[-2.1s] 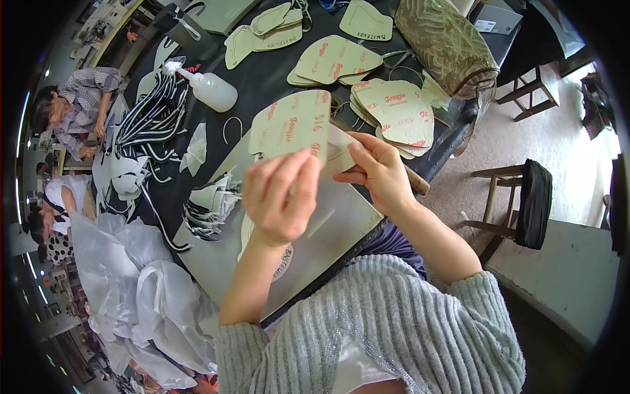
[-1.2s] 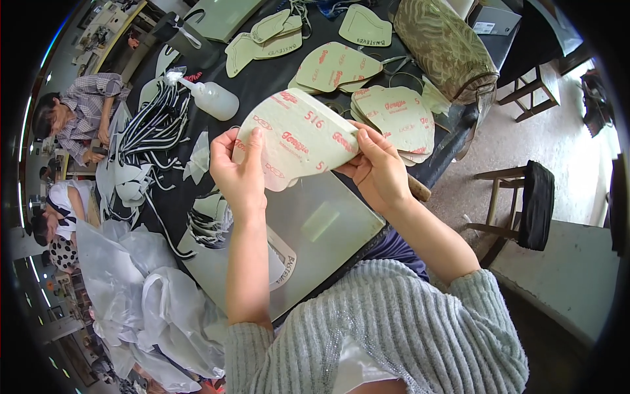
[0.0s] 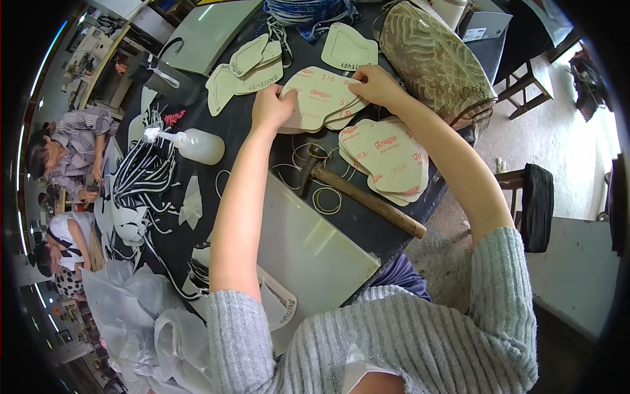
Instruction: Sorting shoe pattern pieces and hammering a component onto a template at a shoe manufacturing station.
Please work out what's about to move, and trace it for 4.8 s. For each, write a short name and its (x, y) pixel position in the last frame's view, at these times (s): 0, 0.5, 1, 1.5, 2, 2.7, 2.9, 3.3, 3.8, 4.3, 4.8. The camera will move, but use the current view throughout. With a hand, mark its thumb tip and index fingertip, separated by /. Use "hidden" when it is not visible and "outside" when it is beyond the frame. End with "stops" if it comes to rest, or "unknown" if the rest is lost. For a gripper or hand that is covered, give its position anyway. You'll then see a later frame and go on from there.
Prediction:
cardboard pattern piece with red print: (319, 97) (303, 60) hidden hidden hidden hidden hidden hidden hidden hidden hidden
stack of red-printed cardboard patterns: (330, 112) (308, 74) (290, 66) (317, 96) (325, 102) (325, 94) (323, 93) (323, 88) (327, 83) stops
left hand: (295, 92)/(286, 95) (280, 50)/(277, 48) (270, 49)/(285, 49) (310, 85)/(308, 75) (312, 129)/(290, 85) (300, 125)/(291, 103) (299, 122)/(291, 101) (302, 120)/(291, 89) (312, 105)/(292, 84) (308, 107)/(298, 86) (308, 98)/(297, 91)
right hand: (349, 87)/(355, 85) (332, 60)/(329, 61) (303, 91)/(284, 72) (338, 81)/(345, 59) (343, 96)/(347, 81) (345, 82)/(349, 73) (344, 81)/(349, 74) (347, 67)/(353, 69) (351, 68)/(357, 69) stops

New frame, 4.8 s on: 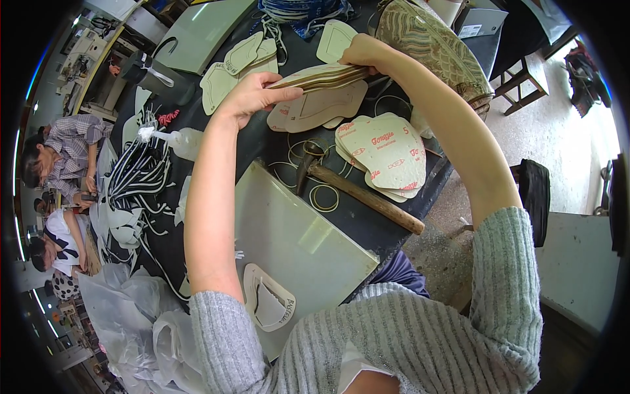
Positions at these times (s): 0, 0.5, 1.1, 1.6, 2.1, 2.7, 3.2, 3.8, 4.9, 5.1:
stack of red-printed cardboard patterns: (319, 77) (320, 79) (311, 61) (343, 68) (342, 95) (338, 98) (317, 94) (314, 98) (323, 88) (353, 104)
left hand: (301, 93)/(291, 87) (298, 86)/(286, 88) (275, 62)/(273, 57) (340, 130)/(331, 97) (326, 148)/(301, 96) (285, 135)/(291, 105) (252, 131)/(273, 100) (269, 141)/(274, 111) (301, 153)/(298, 132) (318, 156)/(316, 133)
right hand: (344, 61)/(352, 64) (342, 62)/(354, 65) (336, 52)/(338, 50) (378, 77)/(345, 64) (351, 116)/(341, 91) (344, 114)/(340, 94) (333, 130)/(335, 88) (333, 126)/(331, 93) (366, 112)/(359, 81) (394, 75)/(379, 49)

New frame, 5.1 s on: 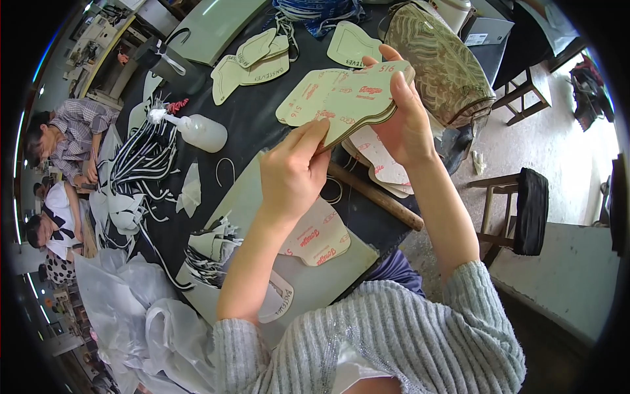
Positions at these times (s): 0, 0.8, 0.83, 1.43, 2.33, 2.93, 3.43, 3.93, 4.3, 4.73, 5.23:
stack of red-printed cardboard patterns: (360, 98) (362, 103) (364, 103) (333, 77) (330, 88) (330, 88) (330, 88) (330, 88) (330, 88) (330, 88) hidden
stack of red-printed cardboard patterns: (378, 160) (378, 160) (378, 160) (378, 160) (378, 160) (378, 160) (378, 160) (398, 150) (405, 149) (406, 113) (324, 82)
cardboard pattern piece with red print: (315, 232) (315, 232) (315, 232) (315, 232) (315, 232) (322, 218) (318, 89) (322, 83) (322, 83) hidden hidden
left hand: (323, 147)/(323, 124) (330, 148)/(328, 131) (329, 147)/(328, 130) (313, 118)/(297, 86) (298, 173)/(282, 126) (305, 215)/(308, 174) (307, 96)/(286, 80) (384, 155)/(359, 121) (393, 158)/(372, 133) (386, 110)/(371, 96) (297, 126)/(287, 66)
right hand: (400, 72)/(386, 50) (389, 62)/(359, 52) (390, 62)/(359, 52) (363, 49)/(353, 35) (336, 103)/(346, 55) (331, 217)/(329, 170) (334, 88)/(341, 64) (394, 186)/(416, 142) (396, 185)/(423, 140) (398, 154)/(435, 106) (334, 106)/(352, 58)

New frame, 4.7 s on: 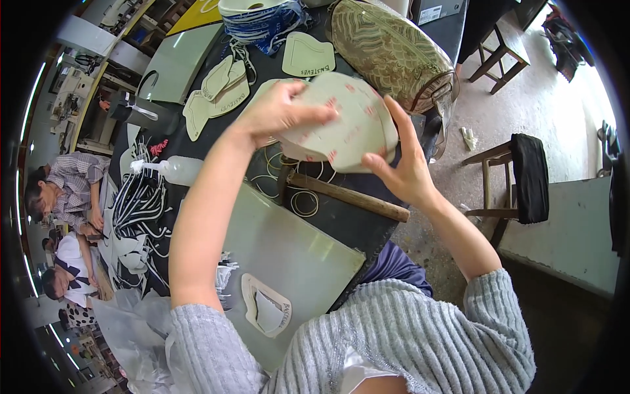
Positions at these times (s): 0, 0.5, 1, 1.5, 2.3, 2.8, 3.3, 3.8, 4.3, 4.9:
stack of red-printed cardboard patterns: (340, 122) (275, 106) (289, 94) (278, 108) (242, 129) (242, 129) (242, 129) (264, 122) (274, 125) (274, 125)
cream template labeled BNSTEVE3: (308, 55) (308, 55) (308, 55) (295, 51) (245, 51) (225, 76) (242, 94) (245, 207) (231, 201) (215, 195)
left hand: (337, 118)/(326, 104) (266, 149)/(246, 93) (280, 136)/(267, 88) (278, 130)/(267, 113) (185, 90)/(218, 99) (219, 103)/(228, 115) (202, 109)/(212, 112) (258, 143)/(261, 132) outside outside/(252, 393)
right hand: (361, 157)/(390, 98) (295, 122)/(306, 68) (317, 123)/(302, 66) (276, 72)/(296, 63) (252, 38)/(243, 24) (236, 51)/(234, 53) (249, 71)/(245, 65) (271, 203)/(270, 206) (248, 196)/(249, 203) (276, 296)/(263, 285)

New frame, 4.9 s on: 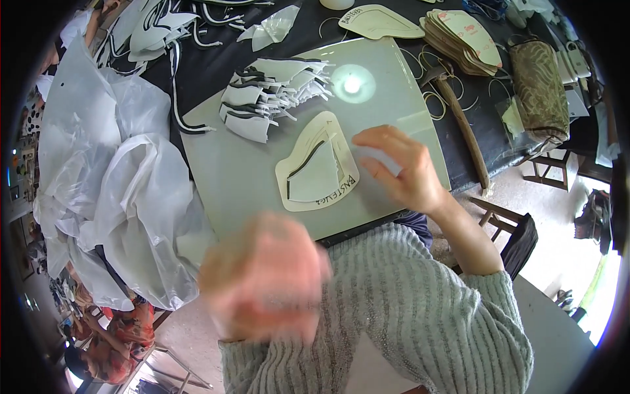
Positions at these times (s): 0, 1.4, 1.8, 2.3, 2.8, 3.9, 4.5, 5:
cream template labeled BNSTEVE3: (317, 165) (317, 165) (336, 161) (336, 163) (334, 161) (333, 164) (344, 177) (345, 174)
white shoe component with black trim: (315, 173) (324, 166) (330, 160) (330, 164) (331, 163) (333, 171) (340, 185) (343, 181)
left hand: (314, 330)/(313, 281) (320, 175)/(314, 167) (328, 162)/(320, 159) (325, 167)/(320, 165) (327, 164)/(317, 160) (316, 172)/(303, 178) (325, 188)/(314, 194) (325, 182)/(314, 191)
right hand: (367, 158)/(361, 136) (344, 170)/(345, 174) (368, 193)/(362, 175) (368, 194)/(362, 177) (369, 198)/(349, 175) (362, 184)/(346, 158) (362, 202)/(353, 168) (374, 193)/(360, 167)

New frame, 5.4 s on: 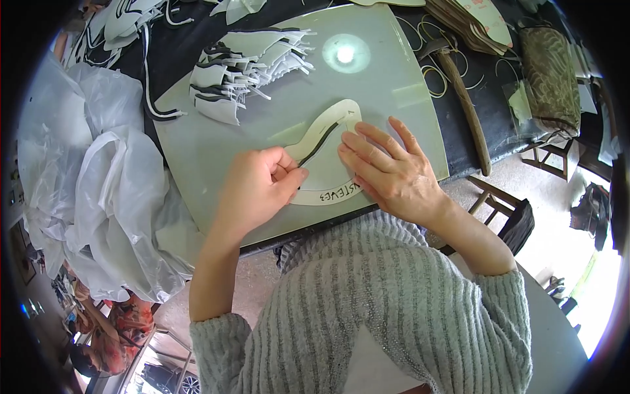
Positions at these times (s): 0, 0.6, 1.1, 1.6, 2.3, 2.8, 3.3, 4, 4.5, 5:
cream template labeled BNSTEVE3: (327, 158) (338, 150) (344, 149) (343, 151) (344, 153) (340, 153) (346, 152) stops
white shoe component with black trim: (325, 164) (338, 160) (345, 156) (344, 158) (343, 160) (339, 160) (343, 158) stops
hammer with wooden handle: (463, 97) (463, 97) (463, 97) (463, 97) (441, 118) (571, 50) (532, 49) (489, 54) (457, 94) (415, 123)
yellow rubber band: hidden hidden hidden hidden (385, 64) (337, 85) (337, 85) (379, 53) hidden hidden
left hand: (304, 169)/(295, 182) (327, 150)/(322, 137) (331, 140)/(332, 130) (326, 151)/(341, 132) stops
right hand: (361, 176)/(349, 151) (363, 180)/(346, 145) (368, 182)/(351, 121) (392, 137)/(386, 93) (422, 115)/(436, 109) (555, 42)/(560, 32) unknown

